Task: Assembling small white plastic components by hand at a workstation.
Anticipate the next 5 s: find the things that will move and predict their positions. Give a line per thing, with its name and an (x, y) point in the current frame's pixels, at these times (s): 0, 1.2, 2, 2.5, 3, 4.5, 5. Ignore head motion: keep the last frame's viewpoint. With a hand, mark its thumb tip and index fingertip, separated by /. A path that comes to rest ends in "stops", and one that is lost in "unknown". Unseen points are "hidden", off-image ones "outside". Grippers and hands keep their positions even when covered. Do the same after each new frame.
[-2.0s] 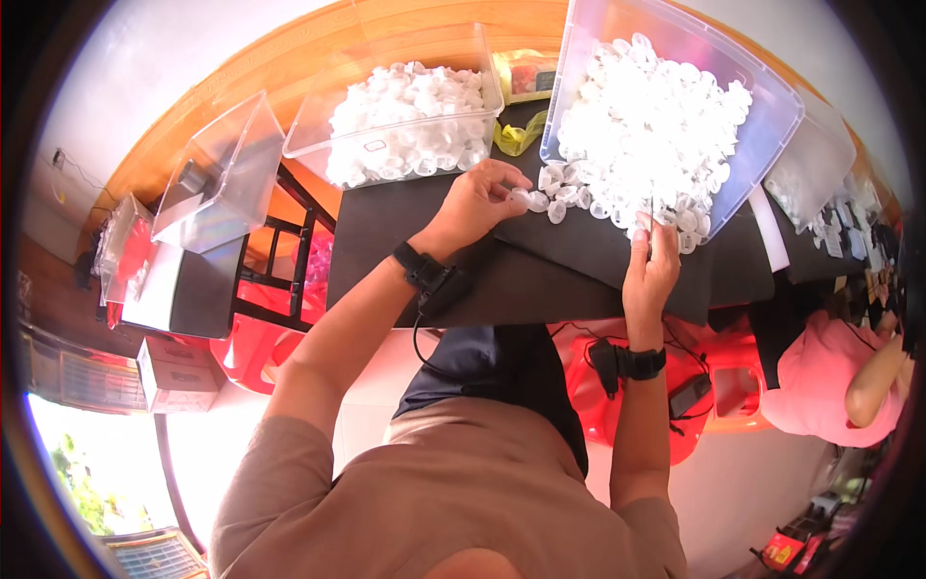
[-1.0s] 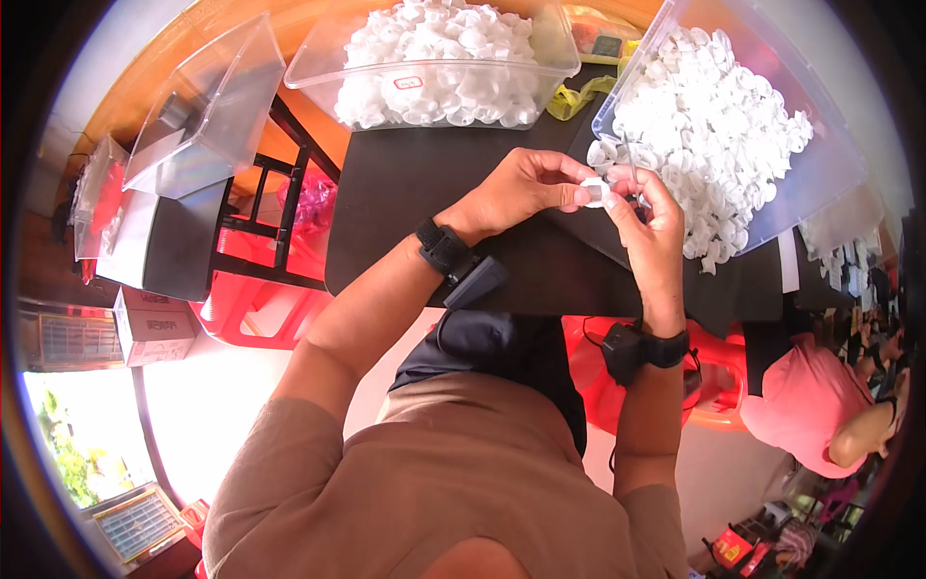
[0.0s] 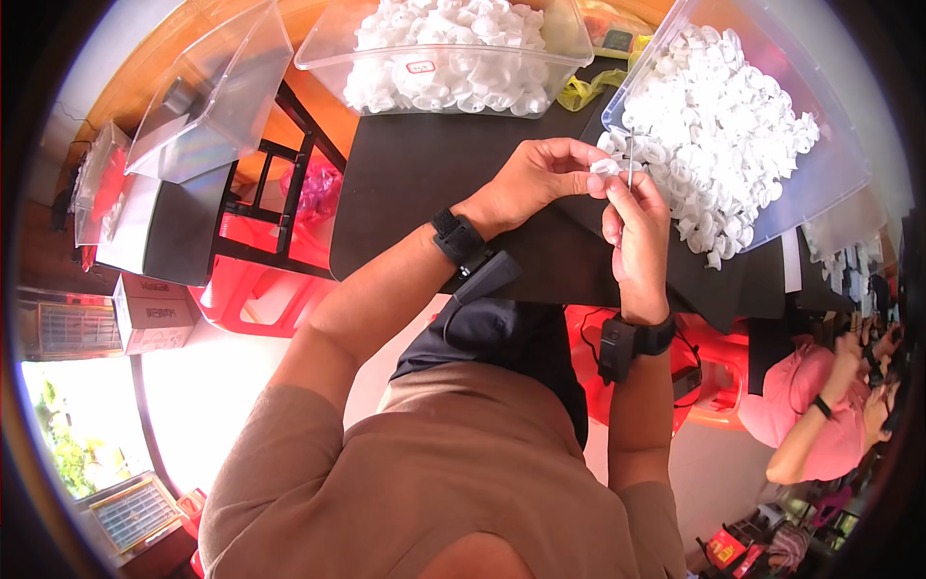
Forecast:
thin metal pick tool: (631, 162) (620, 190) (620, 190) (620, 192) (620, 190) (621, 195) (634, 192)
right hand: (618, 177)/(615, 181) (627, 209)/(620, 182) (628, 211)/(620, 183) (629, 209)/(621, 182) (630, 209)/(621, 181) (632, 208)/(617, 186) (646, 203)/(633, 177)

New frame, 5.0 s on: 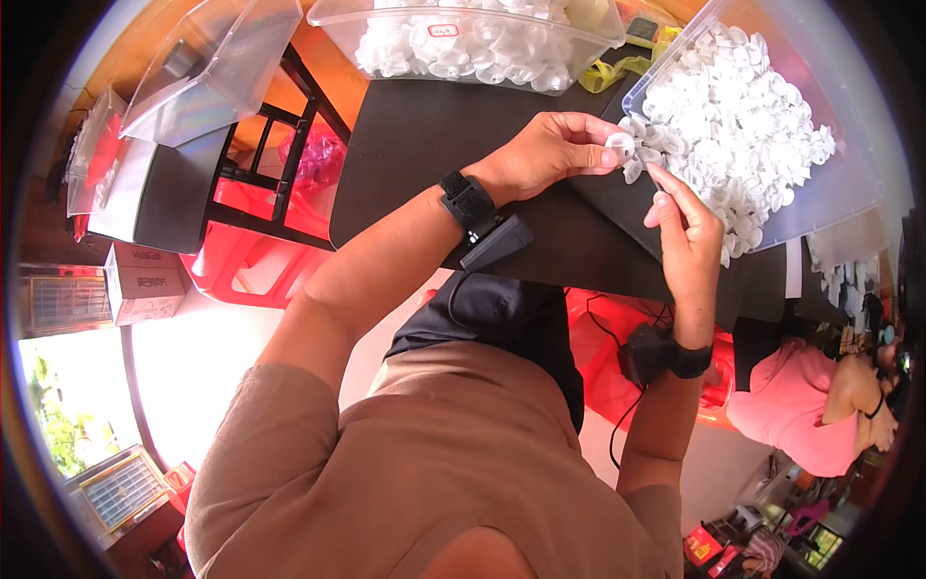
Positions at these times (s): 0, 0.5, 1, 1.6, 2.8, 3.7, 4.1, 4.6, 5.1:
small white plastic component: (619, 146) (620, 144) (625, 182) (624, 153) (616, 146) (618, 146) (618, 145) (617, 151) (609, 163)
thin metal pick tool: (653, 179) (638, 174) (663, 182) (648, 146) (631, 181) (634, 180) (635, 180) (631, 178) (618, 175)
left hand: (612, 156)/(623, 138) (612, 153)/(623, 134) (616, 179)/(625, 168) (613, 163)/(623, 140) (606, 156)/(617, 136) (607, 157)/(619, 136) (609, 157)/(619, 136) (609, 163)/(618, 142) (600, 175)/(612, 156)
right hand: (663, 192)/(652, 164) (644, 194)/(635, 164) (649, 185)/(651, 154) (640, 162)/(639, 162) (643, 204)/(637, 176) (647, 204)/(640, 174) (649, 204)/(640, 172) (649, 201)/(637, 172) (645, 200)/(634, 182)

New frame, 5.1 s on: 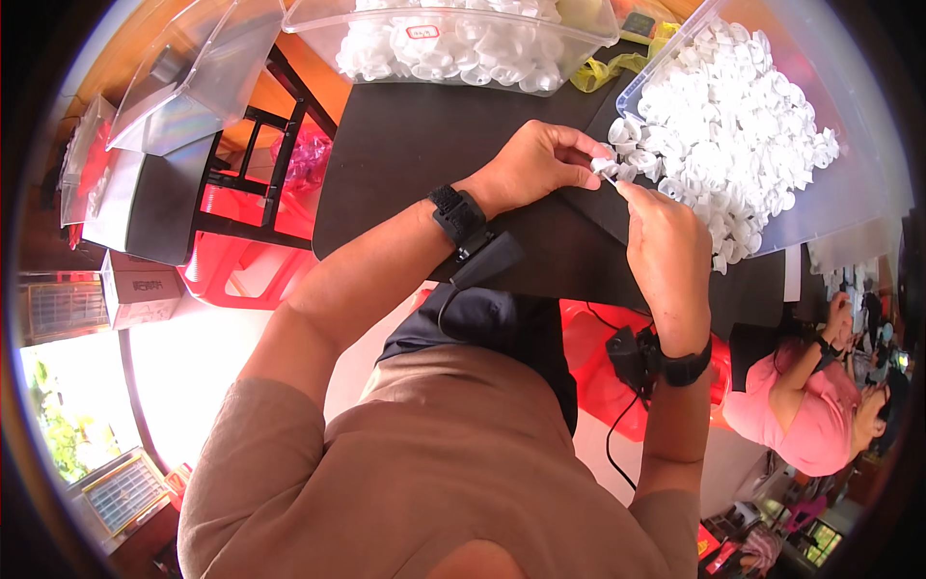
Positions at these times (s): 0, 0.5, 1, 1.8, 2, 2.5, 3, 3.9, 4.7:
small white plastic component: (603, 166) (609, 145) (609, 144) (609, 147) (609, 145) (607, 156) (609, 146) (614, 169) (605, 152)
thin metal pick tool: (612, 181) (654, 187) (634, 178) (627, 173) (626, 174) (624, 179) (628, 175) (645, 174) (618, 177)
left hand: (594, 180)/(606, 160) (602, 158)/(612, 138) (604, 156)/(614, 134) (603, 160)/(613, 137) (602, 160)/(611, 137) (600, 170)/(609, 148) (601, 161)/(610, 137) (603, 176)/(616, 152) (597, 169)/(608, 146)
right hand: (640, 207)/(629, 187) (665, 207)/(658, 188) (647, 209)/(638, 173) (641, 201)/(630, 167) (641, 199)/(629, 165) (638, 202)/(625, 172) (643, 199)/(630, 171) (633, 185)/(640, 155) (638, 214)/(627, 173)

